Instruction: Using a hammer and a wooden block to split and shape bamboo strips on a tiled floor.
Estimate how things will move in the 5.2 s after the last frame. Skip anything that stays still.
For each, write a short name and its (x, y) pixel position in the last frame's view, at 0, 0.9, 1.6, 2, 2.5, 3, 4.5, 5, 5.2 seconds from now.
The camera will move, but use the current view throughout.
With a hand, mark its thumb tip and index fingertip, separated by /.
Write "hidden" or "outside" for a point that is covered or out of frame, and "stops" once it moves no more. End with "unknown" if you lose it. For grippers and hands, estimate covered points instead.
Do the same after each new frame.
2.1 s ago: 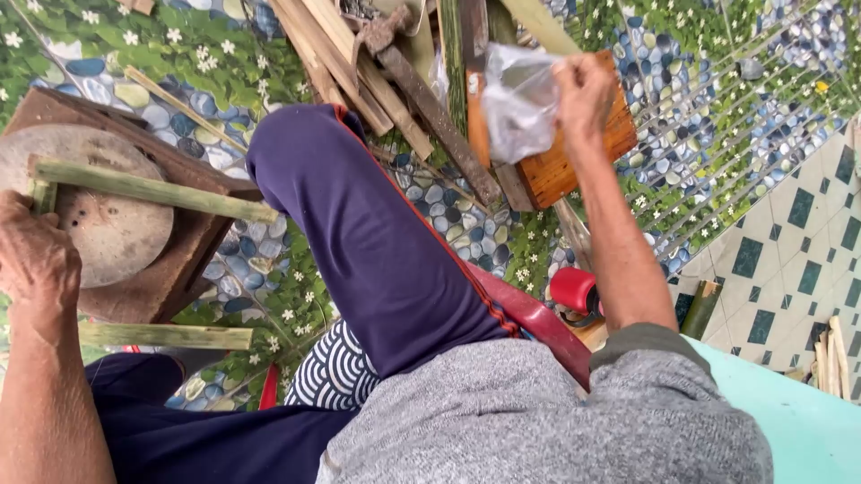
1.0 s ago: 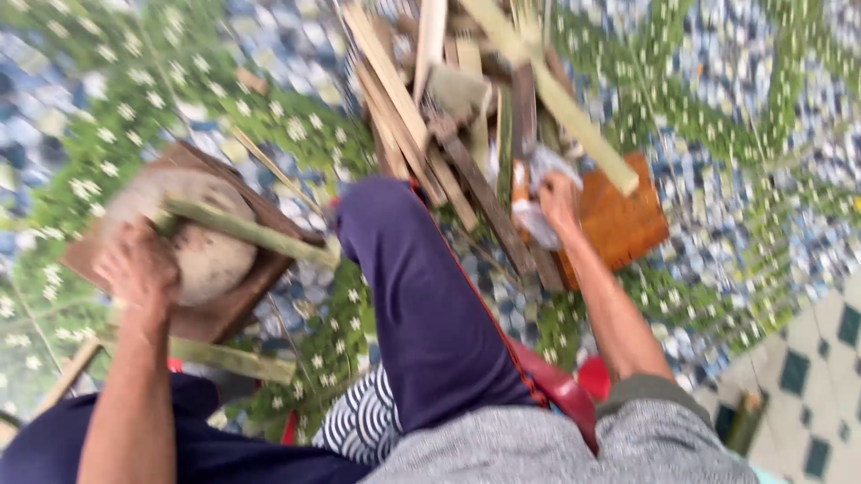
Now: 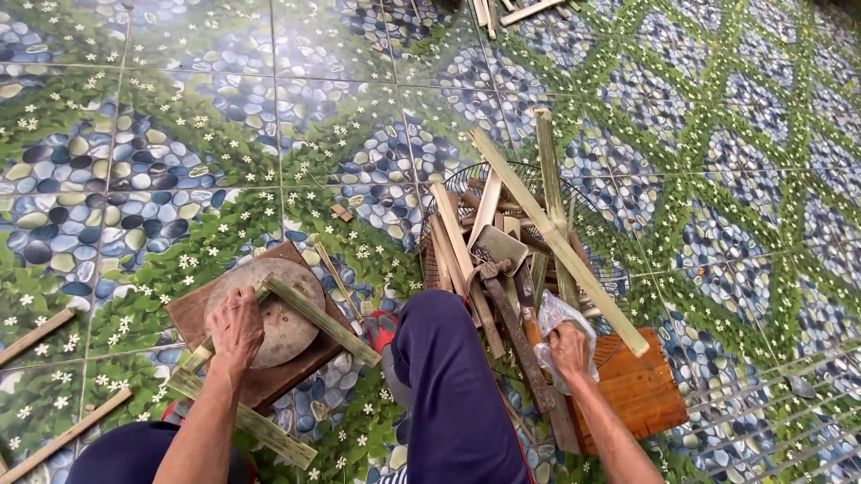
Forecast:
clear plastic bag: (562, 336) (562, 331) (582, 340) (599, 337) (621, 327) (621, 327) (579, 308) (570, 320) (572, 320)
short green bamboo strip: (540, 276) (540, 276) (540, 276) (540, 276) (558, 298) (572, 278) (546, 240) stops
right hand: (552, 334)/(552, 339) (547, 329)/(551, 332) (593, 346)/(588, 342) (596, 337)/(597, 329) (541, 325)/(558, 320) (569, 286)/(575, 282) (559, 297)/(550, 292) (547, 305)/(542, 303) (551, 304)/(548, 304)

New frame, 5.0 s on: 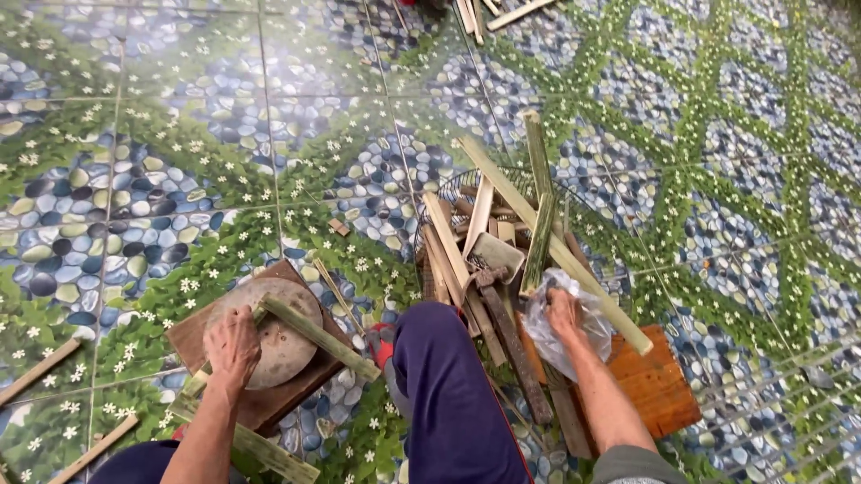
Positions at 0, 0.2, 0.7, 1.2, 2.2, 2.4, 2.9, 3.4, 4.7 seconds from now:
left hand: (242, 327)/(246, 326) (244, 326)/(248, 323) (243, 329)/(247, 324) (246, 331)/(249, 328) (248, 341)/(242, 329) (255, 342)/(244, 331) (255, 357)/(258, 338) (242, 334)/(237, 341) (248, 354)/(243, 353)
right hand: (542, 308)/(538, 307) (546, 308)/(543, 307) (569, 318)/(566, 317) (413, 245)/(408, 232) (261, 268)/(261, 264) (274, 251)/(273, 250) (280, 254)/(278, 245) (551, 274)/(550, 270) (489, 258)/(482, 257)

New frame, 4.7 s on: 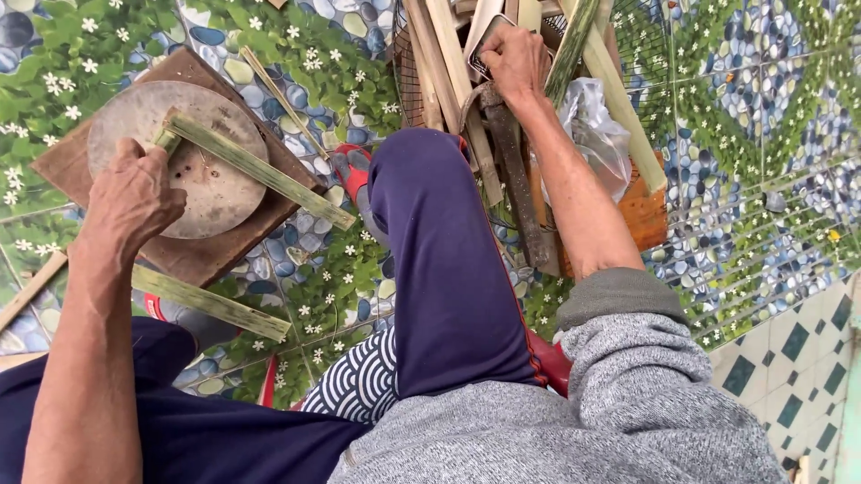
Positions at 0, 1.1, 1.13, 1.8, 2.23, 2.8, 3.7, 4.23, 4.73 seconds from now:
U-shaped green bamboo frame: (165, 140) (170, 130) (174, 130) (122, 201) stops
left hand: (163, 191)/(155, 190) (171, 165)/(170, 149) (171, 169)/(169, 148) (184, 161)/(160, 134) (182, 179)/(161, 141) (187, 177)/(170, 141) stops
right hand: (497, 55)/(486, 53) (188, 18)/outside (170, 28)/(167, 10) (103, 74)/(97, 71) (79, 58)/(86, 61) (77, 64)/(83, 62) (77, 64)/(93, 76) (64, 66)/(81, 71) (71, 71)/(75, 65)

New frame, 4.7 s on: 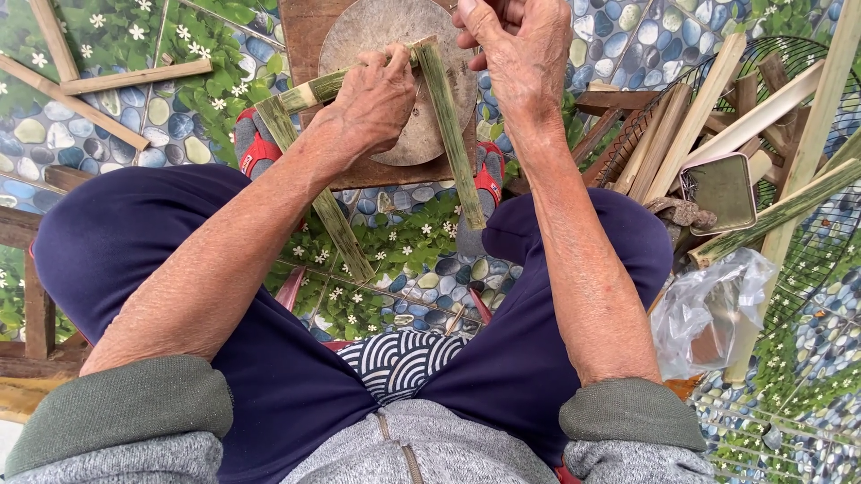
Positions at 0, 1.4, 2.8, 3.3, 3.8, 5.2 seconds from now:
U-shaped green bamboo frame: (334, 85) (408, 58) (405, 57) (328, 85) stops
clear plastic bag: (710, 313) (710, 313) (693, 317) (702, 317) (706, 317) (691, 305)
left hand: (395, 98)/(397, 62) (385, 86)/(378, 102) (391, 85)/(386, 89) (403, 89)/(386, 91) (404, 90)/(388, 97) (378, 91)/(406, 50)
right hand: (466, 0)/outside (771, 87)/(793, 72) (682, 300)/(684, 299) (695, 281)/(691, 283) (714, 272)/(701, 280) (443, 12)/(448, 9)

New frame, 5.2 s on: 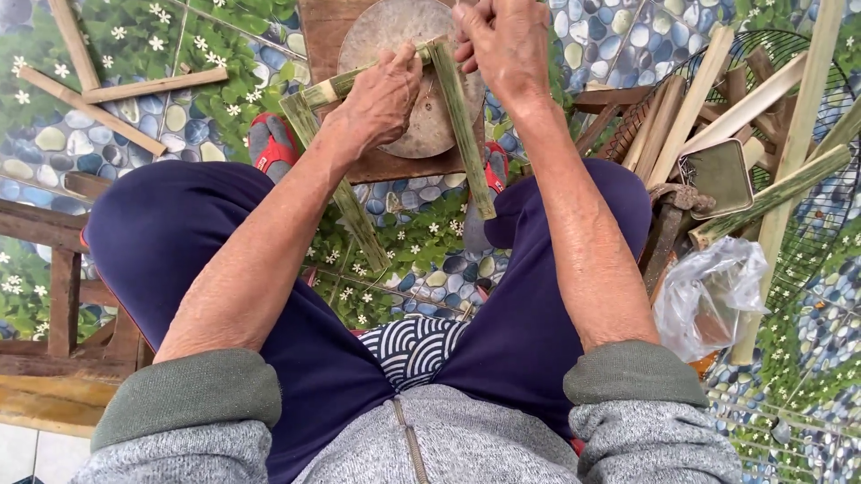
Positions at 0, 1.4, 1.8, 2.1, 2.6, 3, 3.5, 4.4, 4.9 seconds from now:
wooden-handled claw hammer: (663, 239) (663, 239) (663, 239) (663, 239) (663, 239) (663, 239) (663, 239) (663, 239) (676, 255)
left hand: (393, 89)/(418, 50) (410, 93)/(432, 47) (405, 91)/(419, 58) (407, 66)/(406, 66) (431, 57)/(422, 38) (429, 49)/(424, 42) (421, 49)/(425, 37) (440, 30)/(431, 38) (432, 52)/(436, 44)
right hand: (460, 7)/(465, 5) (454, 38)/(457, 40) (435, 47)/(439, 49) (445, 44)/(450, 47) (451, 46)/(447, 39) (441, 45)/(449, 37) (438, 38)/(448, 37) (723, 195)/(733, 183) (659, 260)/(676, 249)

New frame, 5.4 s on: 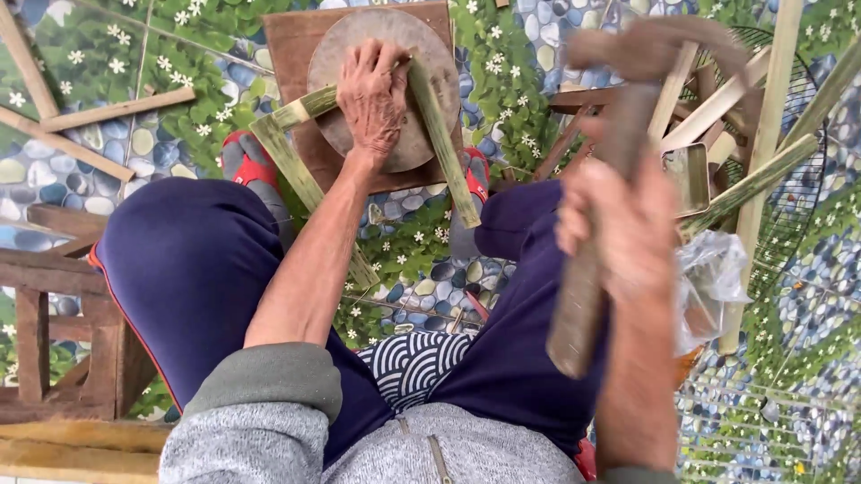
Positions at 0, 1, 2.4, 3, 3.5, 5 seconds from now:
U-shaped green bamboo frame: (327, 98) (322, 96) (320, 115) (320, 86) (319, 82) (328, 78)
wooden-handled claw hammer: (612, 181) (443, 142) (451, 166) (453, 148) (423, 176) (399, 149)
left hand: (406, 53)/(399, 57) (400, 53)/(393, 61) (352, 101)/(375, 77) (359, 78)/(386, 34) (368, 80)/(379, 35) (369, 79)/(383, 31)
right hand: (576, 170)/(579, 131) (432, 116)/(449, 98) (437, 124)/(471, 87) (444, 107)/(478, 73) (435, 133)/(440, 133) (434, 117)/(472, 92)

